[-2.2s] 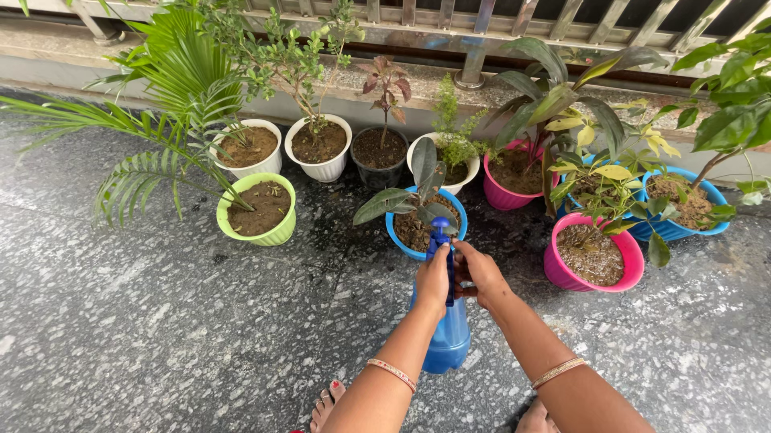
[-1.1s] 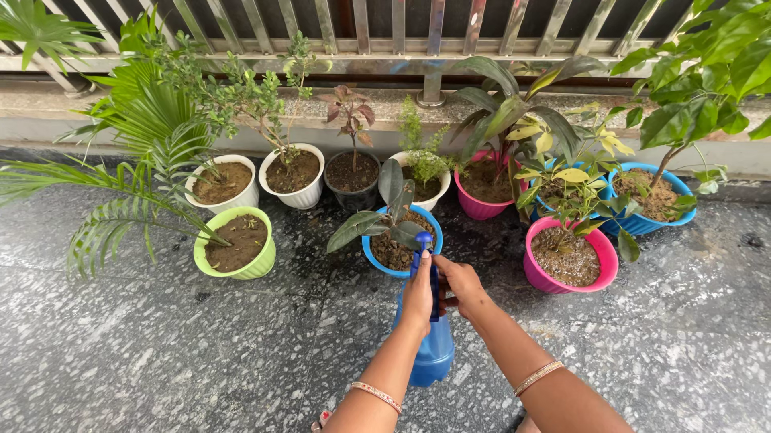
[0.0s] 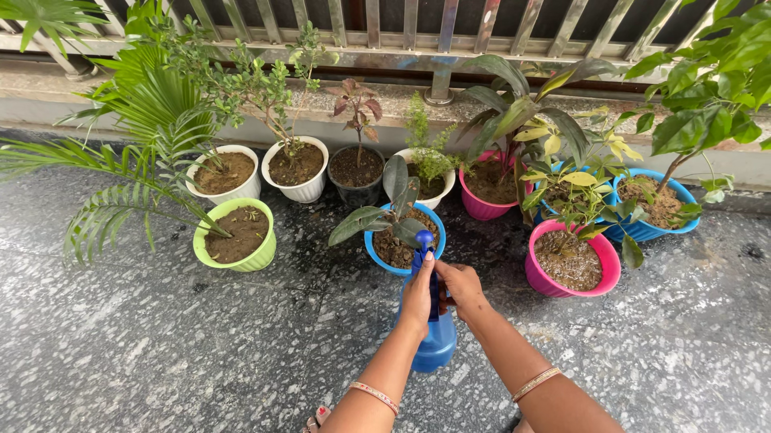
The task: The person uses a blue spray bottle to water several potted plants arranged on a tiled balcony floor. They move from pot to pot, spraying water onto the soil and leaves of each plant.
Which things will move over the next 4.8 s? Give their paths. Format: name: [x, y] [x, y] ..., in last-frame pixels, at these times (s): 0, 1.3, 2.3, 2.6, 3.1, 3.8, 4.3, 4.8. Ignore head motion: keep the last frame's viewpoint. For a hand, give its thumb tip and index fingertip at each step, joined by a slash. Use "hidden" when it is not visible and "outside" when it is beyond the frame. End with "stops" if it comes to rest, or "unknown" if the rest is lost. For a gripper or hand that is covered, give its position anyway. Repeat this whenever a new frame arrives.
blue spray bottle: [432, 322] [542, 321] [567, 330] [538, 314] [570, 317] [582, 326] [565, 330] [581, 335]
left hand: [427, 254]/[440, 279] [561, 280]/[566, 291] [580, 279]/[578, 292] [564, 248]/[565, 264] [603, 287]/[599, 296] [610, 313]/[603, 308] [581, 297]/[575, 291] [608, 304]/[600, 293]
right hand: [434, 259]/[438, 275] [572, 272]/[567, 284] [604, 254]/[596, 262] [581, 233]/[575, 250] [612, 270]/[592, 282] [619, 286]/[601, 294] [581, 269]/[572, 280] [608, 277]/[596, 284]

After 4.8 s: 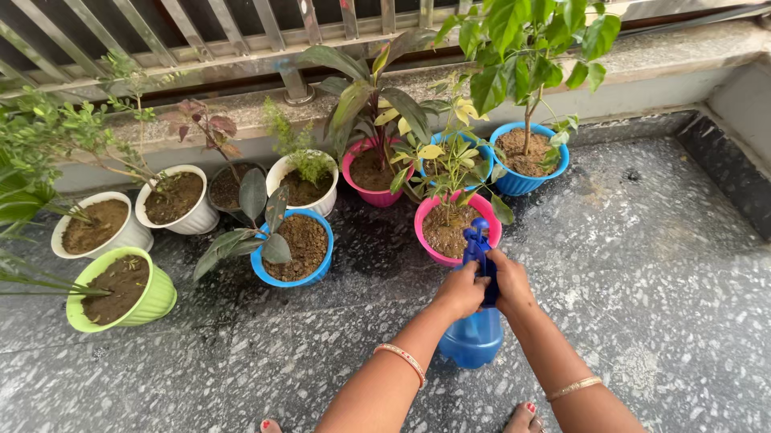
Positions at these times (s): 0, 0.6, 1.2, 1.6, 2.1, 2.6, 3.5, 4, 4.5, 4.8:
blue spray bottle: [475, 315] [460, 321] [455, 311] [450, 308] [451, 314] [447, 331] [445, 296] [423, 303] [429, 317] [447, 257]
pink pot with small-leaved green plant: [455, 229] [455, 229] [455, 229] [460, 227] [448, 236] [436, 247] [396, 235] [383, 234] stops
left hand: [488, 280]/[484, 269] [473, 279]/[470, 268] [452, 259]/[450, 272] [436, 244]/[428, 244] [427, 262]/[415, 260] [409, 257]/[396, 257] [415, 258]/[392, 259] [391, 266]/[390, 270] [427, 264]/[415, 263] [459, 250]/[432, 223]
right hand: [489, 252]/[482, 260] [476, 248]/[469, 258] [470, 256]/[463, 265] [480, 251]/[468, 267] [480, 259]/[468, 275] [471, 268]/[461, 288] [454, 254]/[448, 269] [426, 246]/[421, 259] [427, 245]/[422, 257] [443, 195]/[440, 215]

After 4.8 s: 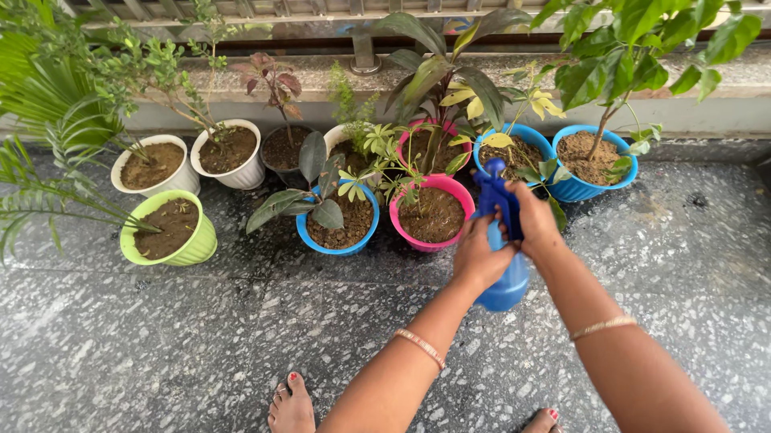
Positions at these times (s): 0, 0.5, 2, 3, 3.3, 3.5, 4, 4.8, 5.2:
blue spray bottle: [501, 250] [510, 227] [574, 193] [573, 244] [572, 245] [581, 244] [598, 241] [598, 237] [575, 230]
pink pot with small-leaved green plant: [431, 214] [431, 214] [501, 254] [498, 227] stops
left hand: [516, 245]/[492, 213] [510, 231]/[489, 190] [502, 298]/[516, 294] [589, 244]/[571, 194] [593, 242]/[573, 194] [602, 245]/[593, 199] [606, 255]/[614, 214] [624, 266]/[613, 217] [616, 260]/[589, 212]
right hand: [509, 186]/[500, 206] [506, 164]/[501, 177] [576, 128]/[573, 153] [585, 186]/[577, 200] [591, 185]/[581, 198] [612, 184]/[597, 200] [639, 189]/[624, 196] [632, 191]/[620, 197] [600, 179]/[588, 193]

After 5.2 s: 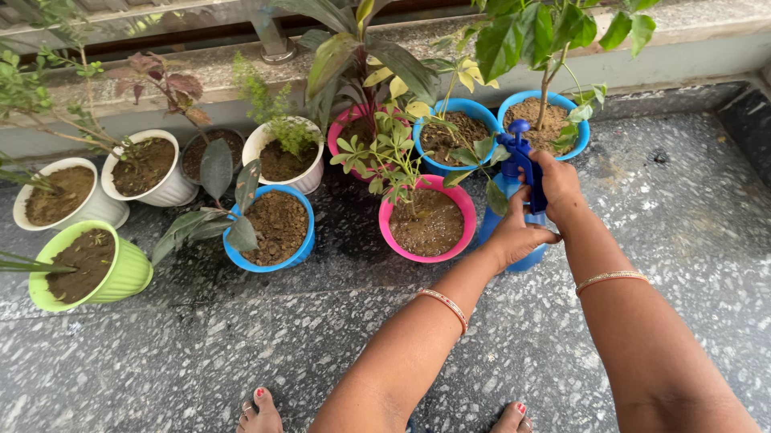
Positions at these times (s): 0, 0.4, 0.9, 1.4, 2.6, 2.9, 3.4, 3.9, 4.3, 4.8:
blue spray bottle: [516, 210] [511, 215] [507, 218] [495, 242] [359, 259] [344, 219] [367, 224] [358, 230] [353, 227] [349, 224]
left hand: [557, 240]/[530, 189] [548, 241]/[517, 189] [545, 243]/[516, 190] [553, 291]/[524, 232] [394, 275]/[370, 248] [365, 233]/[349, 205] [365, 224]/[356, 194] [366, 237]/[357, 206] [358, 227]/[339, 199] [370, 230]/[348, 195]
right hand: [535, 153]/[526, 169] [519, 160]/[512, 171] [516, 165]/[510, 177] [537, 201]/[523, 216] [389, 204]/[378, 224] [371, 169]/[362, 188] [376, 168]/[375, 176] [374, 169]/[367, 186] [354, 171]/[353, 182] [344, 174]/[346, 186]

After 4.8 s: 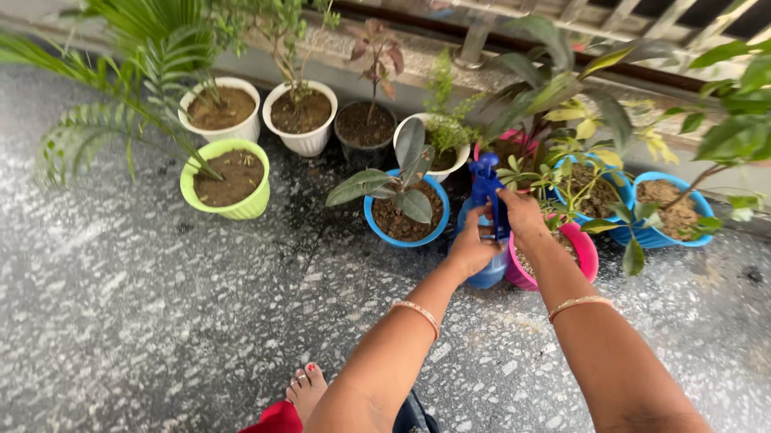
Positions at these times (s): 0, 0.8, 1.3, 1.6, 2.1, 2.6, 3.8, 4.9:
blue spray bottle: [483, 233] [475, 231] [475, 231] [475, 231] [474, 248] [465, 267] [330, 289] [289, 260]
left hand: [504, 245]/[488, 209] [492, 247]/[478, 207] [495, 248]/[482, 210] [495, 247]/[482, 210] [506, 263]/[504, 225] [495, 282]/[493, 252] [328, 243]/[333, 249] [288, 237]/[271, 220]
right hand: [499, 190]/[492, 200] [481, 183]/[476, 192] [482, 183]/[477, 192] [480, 184]/[476, 193] [480, 192]/[476, 207] [479, 221]/[474, 232] [316, 225]/[322, 244] [274, 210]/[278, 221]

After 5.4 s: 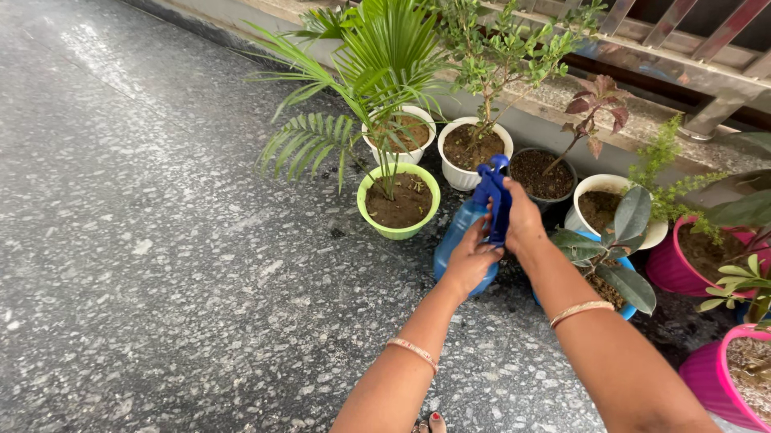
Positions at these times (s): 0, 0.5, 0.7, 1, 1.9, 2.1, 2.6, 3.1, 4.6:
blue spray bottle: [473, 235] [494, 226] [491, 227] [493, 226] [510, 226] [506, 226] [478, 199] [465, 202] [457, 182]
left hand: [502, 253]/[486, 215] [519, 237]/[499, 203] [523, 237]/[505, 205] [522, 239]/[502, 209] [531, 259]/[524, 222] [522, 261]/[524, 228] [504, 245]/[502, 211] [492, 227]/[480, 190] [474, 221]/[471, 172]
right hand: [507, 180]/[494, 197] [514, 174]/[506, 188] [511, 177]/[503, 187] [513, 181]/[504, 189] [558, 185]/[540, 196] [549, 188]/[536, 195] [501, 163]/[490, 177] [470, 149]/[468, 161] [456, 140]/[457, 150]

